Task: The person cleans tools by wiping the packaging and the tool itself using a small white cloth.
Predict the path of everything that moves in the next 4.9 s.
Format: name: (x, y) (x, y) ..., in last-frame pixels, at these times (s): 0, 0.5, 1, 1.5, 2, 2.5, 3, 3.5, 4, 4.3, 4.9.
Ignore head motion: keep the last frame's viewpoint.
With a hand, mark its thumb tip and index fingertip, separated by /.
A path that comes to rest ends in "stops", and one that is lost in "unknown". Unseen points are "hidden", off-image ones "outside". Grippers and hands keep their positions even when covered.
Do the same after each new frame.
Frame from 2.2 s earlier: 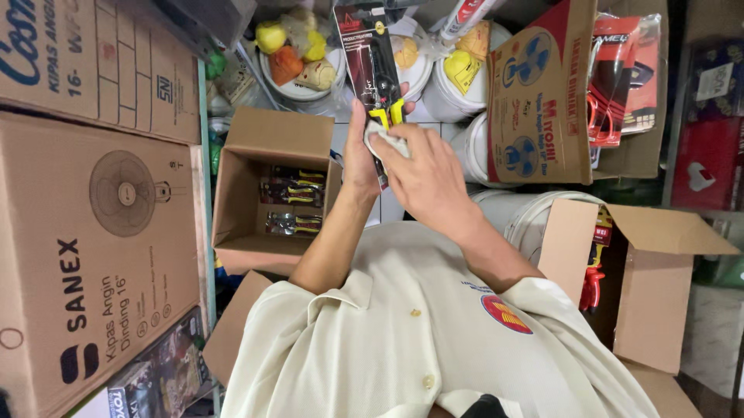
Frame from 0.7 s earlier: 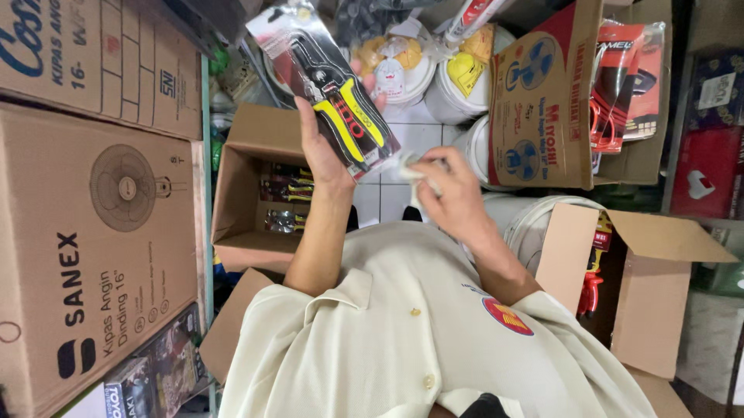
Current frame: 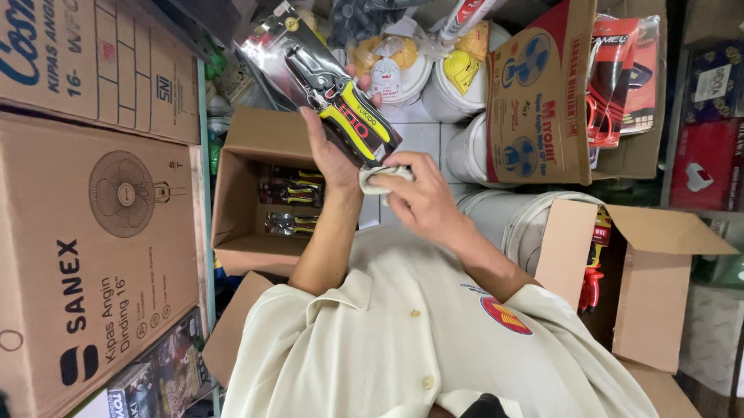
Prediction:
packaged yellow-and-black pliers: (324, 91) (411, 141) (412, 142) (402, 145) (422, 151) (434, 157) (430, 170) (444, 162) (444, 108) (489, 81) outside
small white cloth: (382, 179) (423, 102) (477, 114) (419, 118) (454, 141) (489, 132) (464, 155) (507, 126) (527, 166) (518, 148) (545, 27)
left hand: (300, 111)/(335, 71) (390, 145)/(410, 152) (396, 155)/(419, 146) (386, 150)/(408, 148) (417, 164)/(431, 158) (428, 171)/(443, 159) (426, 175)/(439, 166) (434, 167)/(454, 161) (419, 118)/(444, 107) (471, 96)/(481, 82) outside
right hand: (400, 193)/(383, 178) (415, 149)/(420, 95) (466, 117)/(489, 91) (415, 144)/(403, 124) (456, 109)/(454, 104) (480, 134)/(492, 110) (460, 162)/(456, 146) (501, 124)/(508, 112) (511, 162)/(511, 113) (496, 150)/(491, 122) outside/(547, 3)

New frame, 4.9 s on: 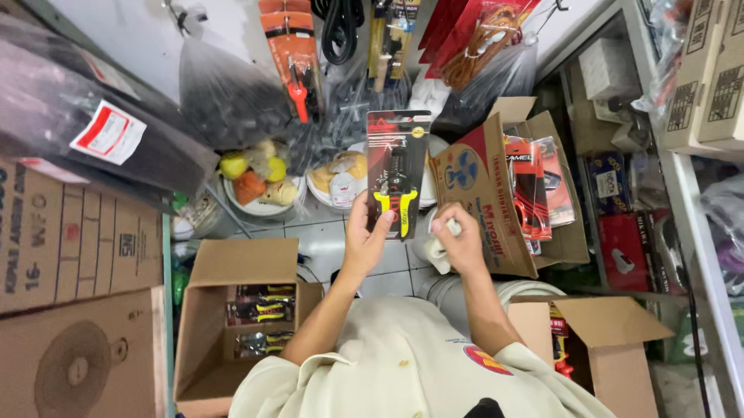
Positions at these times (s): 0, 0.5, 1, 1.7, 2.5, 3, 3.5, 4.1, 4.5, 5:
packaged yellow-and-black pliers: (396, 176) (405, 131) (478, 69) (529, 50) (560, 7) outside outside outside outside outside
small white cloth: (439, 244) (418, 186) (478, 127) (530, 110) (551, 79) outside outside outside outside (537, 52)
left hand: (390, 213)/(384, 186) (390, 165)/(386, 140) (456, 119)/(441, 69) (510, 102)/(510, 53) (522, 69)/(537, 8) outside outside outside outside outside
right hand: (431, 223)/(438, 225) (403, 188)/(431, 140) (463, 124)/(495, 84) (512, 106)/(545, 69) (533, 73)/(571, 33) outside outside outside outside (517, 59)/(535, 4)

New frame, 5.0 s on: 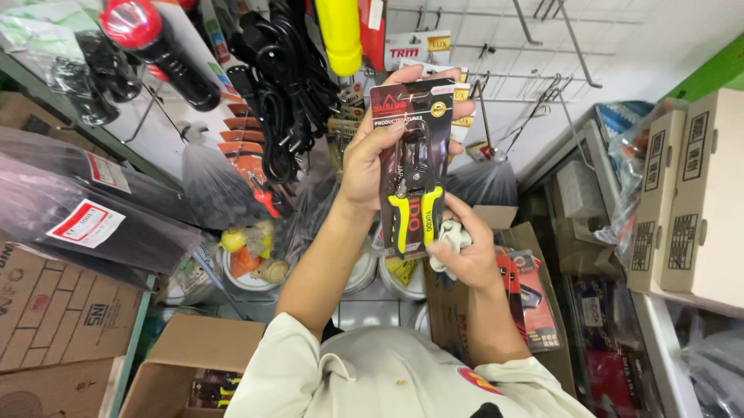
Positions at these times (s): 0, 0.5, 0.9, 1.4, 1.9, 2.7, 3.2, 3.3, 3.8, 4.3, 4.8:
packaged yellow-and-black pliers: (414, 170) (414, 175) (412, 180) (411, 169) (413, 171) (461, 97) (469, 37) (469, 32) (459, 30) (452, 31) (436, 36)
small white cloth: (450, 240) (446, 257) (451, 257) (465, 258) (460, 257) (468, 215) (466, 181) (465, 177) (461, 178) (464, 181) (453, 167)
left hand: (403, 122)/(419, 68) (401, 118)/(414, 91) (395, 120)/(409, 103) (371, 98)/(410, 88) (380, 99)/(407, 84) (453, 172)/(410, 92) (443, 160)/(418, 96) (438, 160)/(414, 96) (437, 155)/(413, 95) (433, 161)/(408, 97) (427, 157)/(391, 97)
right hand: (430, 247)/(446, 196) (417, 262)/(446, 214) (421, 265)/(445, 216) (431, 270)/(456, 220) (433, 268)/(458, 220) (460, 201)/(489, 159) (458, 156)/(498, 110) (459, 153)/(499, 104) (455, 151)/(495, 100) (454, 155)/(492, 103) (438, 151)/(464, 104)

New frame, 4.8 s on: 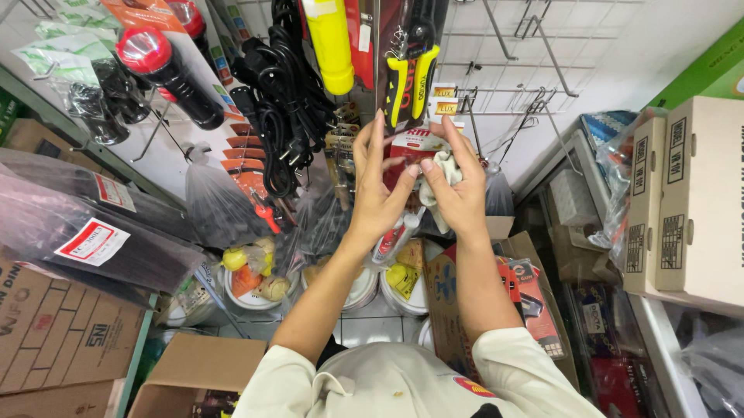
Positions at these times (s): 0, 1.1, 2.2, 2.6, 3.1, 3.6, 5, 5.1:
small white cloth: (439, 176) (342, 327) outside outside outside outside outside outside
packaged yellow-and-black pliers: (214, 417) (214, 417) (214, 417) (214, 417) (214, 417) outside outside outside
left hand: (414, 168)/(377, 112) (342, 341)/(321, 297) outside outside outside outside outside outside
right hand: (424, 162)/(446, 118) (360, 342)/(342, 299) outside outside outside outside outside outside

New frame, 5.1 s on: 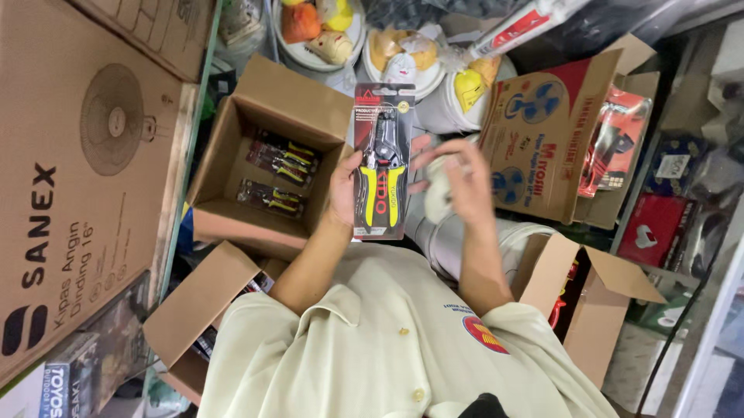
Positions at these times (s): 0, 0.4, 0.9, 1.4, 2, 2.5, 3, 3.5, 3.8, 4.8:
small white cloth: (438, 188) (466, 153) (511, 157) (527, 141) (578, 141) (454, 153) (434, 147) (416, 181) (416, 198) (437, 179)
packaged yellow-and-black pliers: (381, 161) (428, 175) (431, 187) (436, 196) (431, 174) (406, 168) (401, 177) (390, 180) (387, 169) (402, 146)
left hand: (356, 150)/(404, 127) (424, 160)/(448, 163) (440, 184)/(462, 173) (444, 173)/(483, 207) (446, 171)/(464, 172) (400, 153)/(423, 148) (396, 148)/(425, 152) (387, 151)/(409, 153) (380, 142)/(406, 150) (392, 126)/(432, 116)
right hand: (445, 160)/(440, 153) (448, 163)/(462, 138) (523, 146)/(528, 130) (522, 136)/(540, 115) (566, 140)/(597, 132) (441, 159)/(465, 135) (421, 170)/(428, 141) (406, 188)/(414, 168) (407, 212)/(406, 191) (432, 199)/(437, 173)

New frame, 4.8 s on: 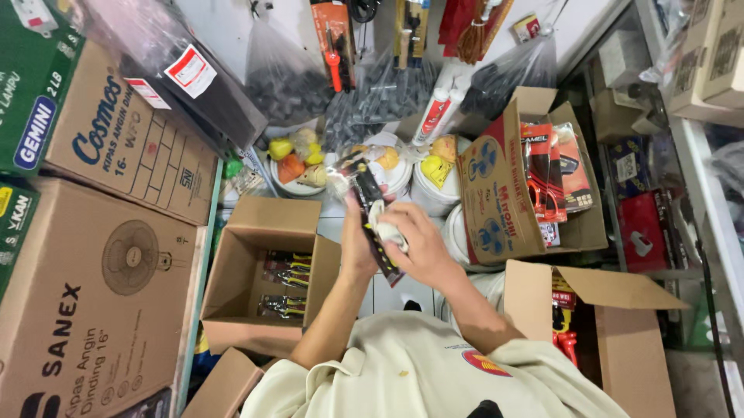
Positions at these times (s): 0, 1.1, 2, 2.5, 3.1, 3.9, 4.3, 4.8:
small white cloth: (387, 229) (415, 228) (403, 257) (400, 254) (412, 243) (390, 247) (436, 278) (421, 151)
packaged yellow-and-black pliers: (371, 217) (381, 226) (325, 200) (336, 202) (352, 208) (345, 208) (360, 192) (395, 204)
left hand: (345, 198)/(377, 185) (353, 198)/(395, 191) (286, 195)/(308, 169) (306, 186)/(331, 166) (332, 193)/(354, 175) (323, 185)/(326, 172) (351, 192)/(352, 148) (369, 185)/(409, 183)
right hand: (389, 247)/(385, 224) (406, 229)/(401, 213) (398, 252)/(393, 235) (402, 254)/(391, 237) (404, 240)/(398, 225) (385, 267)/(384, 231) (421, 231)/(412, 219) (423, 180)/(428, 150)

